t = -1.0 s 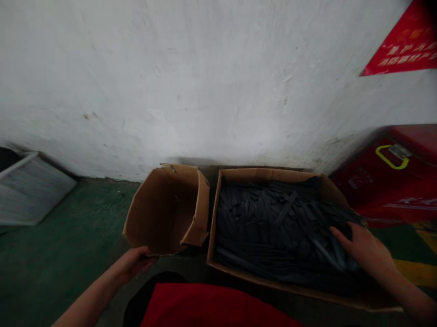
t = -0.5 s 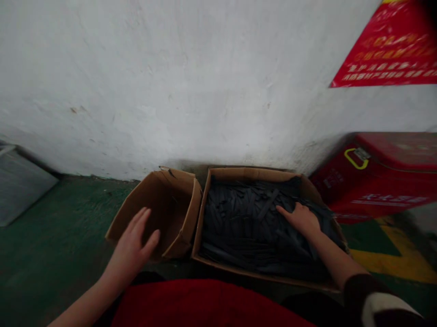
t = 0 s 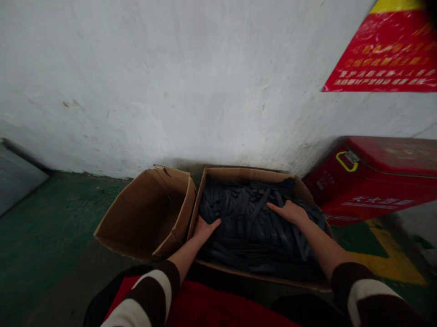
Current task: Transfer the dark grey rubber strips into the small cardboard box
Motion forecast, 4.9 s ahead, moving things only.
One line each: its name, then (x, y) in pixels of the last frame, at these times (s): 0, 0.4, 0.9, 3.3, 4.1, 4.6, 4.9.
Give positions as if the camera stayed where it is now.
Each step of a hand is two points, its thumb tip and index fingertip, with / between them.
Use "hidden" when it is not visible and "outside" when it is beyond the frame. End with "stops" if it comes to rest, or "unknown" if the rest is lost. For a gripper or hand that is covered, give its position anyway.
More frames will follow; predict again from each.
bundle of dark grey rubber strips: (244, 216) (240, 217) (243, 219) (158, 220) (172, 214) stops
left hand: (219, 220)/(205, 211) (230, 225)/(211, 211) (234, 233)/(214, 212) (134, 218)/(136, 207) unknown
right hand: (268, 204)/(286, 205) (255, 218)/(266, 208) (249, 217)/(261, 213) (126, 211)/(132, 213) (287, 246)/(297, 233) (258, 221)/(274, 206) (277, 237)/(280, 230)

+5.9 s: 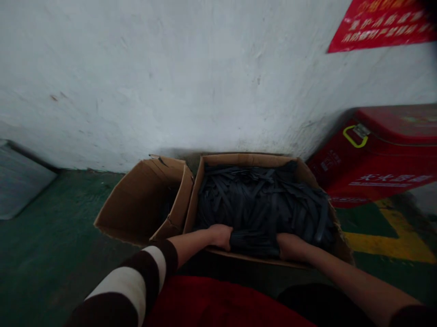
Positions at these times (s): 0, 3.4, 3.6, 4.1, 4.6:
bundle of dark grey rubber strips: (254, 242) (163, 207) (163, 207) (163, 207) hidden
bundle of dark grey rubber strips: (251, 204) (238, 203) (241, 206) (261, 195) (222, 163)
left hand: (229, 249)/(232, 237) (233, 185)/(231, 184) (235, 185)/(233, 185) (260, 181)/(245, 172) (177, 138)/(174, 127)
right hand: (281, 252)/(270, 242) (240, 183)/(238, 187) (237, 186)/(237, 188) (264, 182)/(264, 179) unknown

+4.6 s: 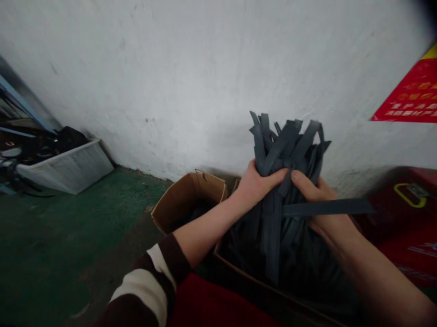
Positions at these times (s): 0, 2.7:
bundle of dark grey rubber strips: (287, 189) (214, 199)
left hand: (288, 170)/(269, 161) (262, 194)/(259, 195)

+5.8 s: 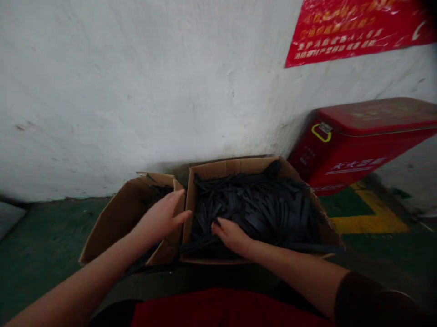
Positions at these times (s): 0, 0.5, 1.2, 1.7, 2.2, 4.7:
bundle of dark grey rubber strips: (270, 211) (266, 207) (247, 206) (252, 204) (243, 197) (154, 218)
left hand: (188, 214)/(184, 194) (250, 215)/(226, 205) (244, 197)/(240, 193) (245, 191)/(243, 188) (224, 173)/(231, 175) (214, 296)/(210, 292)
right hand: (214, 224)/(215, 231) (288, 215)/(302, 216) (249, 197)/(262, 197) unknown

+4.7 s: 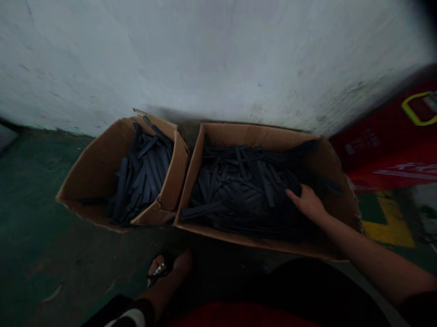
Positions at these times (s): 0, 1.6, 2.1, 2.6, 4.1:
bundle of dark grey rubber strips: (240, 184) (240, 184) (240, 184) (243, 186) (242, 196)
left hand: (201, 258)/(197, 253) (252, 262)/(252, 255) (262, 290)/(263, 284) (227, 175)/(212, 177) (241, 176)/(228, 171)
right hand: (288, 189)/(303, 183) (294, 192)/(317, 184) (297, 178)/(316, 180) (296, 175)/(307, 182) unknown

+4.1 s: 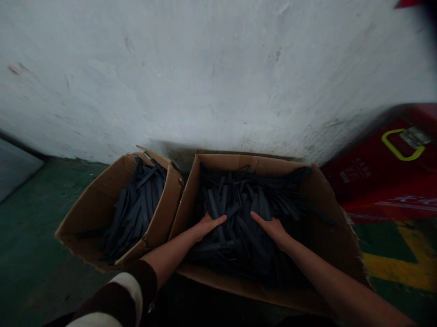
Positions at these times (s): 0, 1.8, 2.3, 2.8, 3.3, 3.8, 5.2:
bundle of dark grey rubber strips: (239, 227) (100, 234) (121, 218) (102, 228) (118, 223) (107, 214) (124, 211)

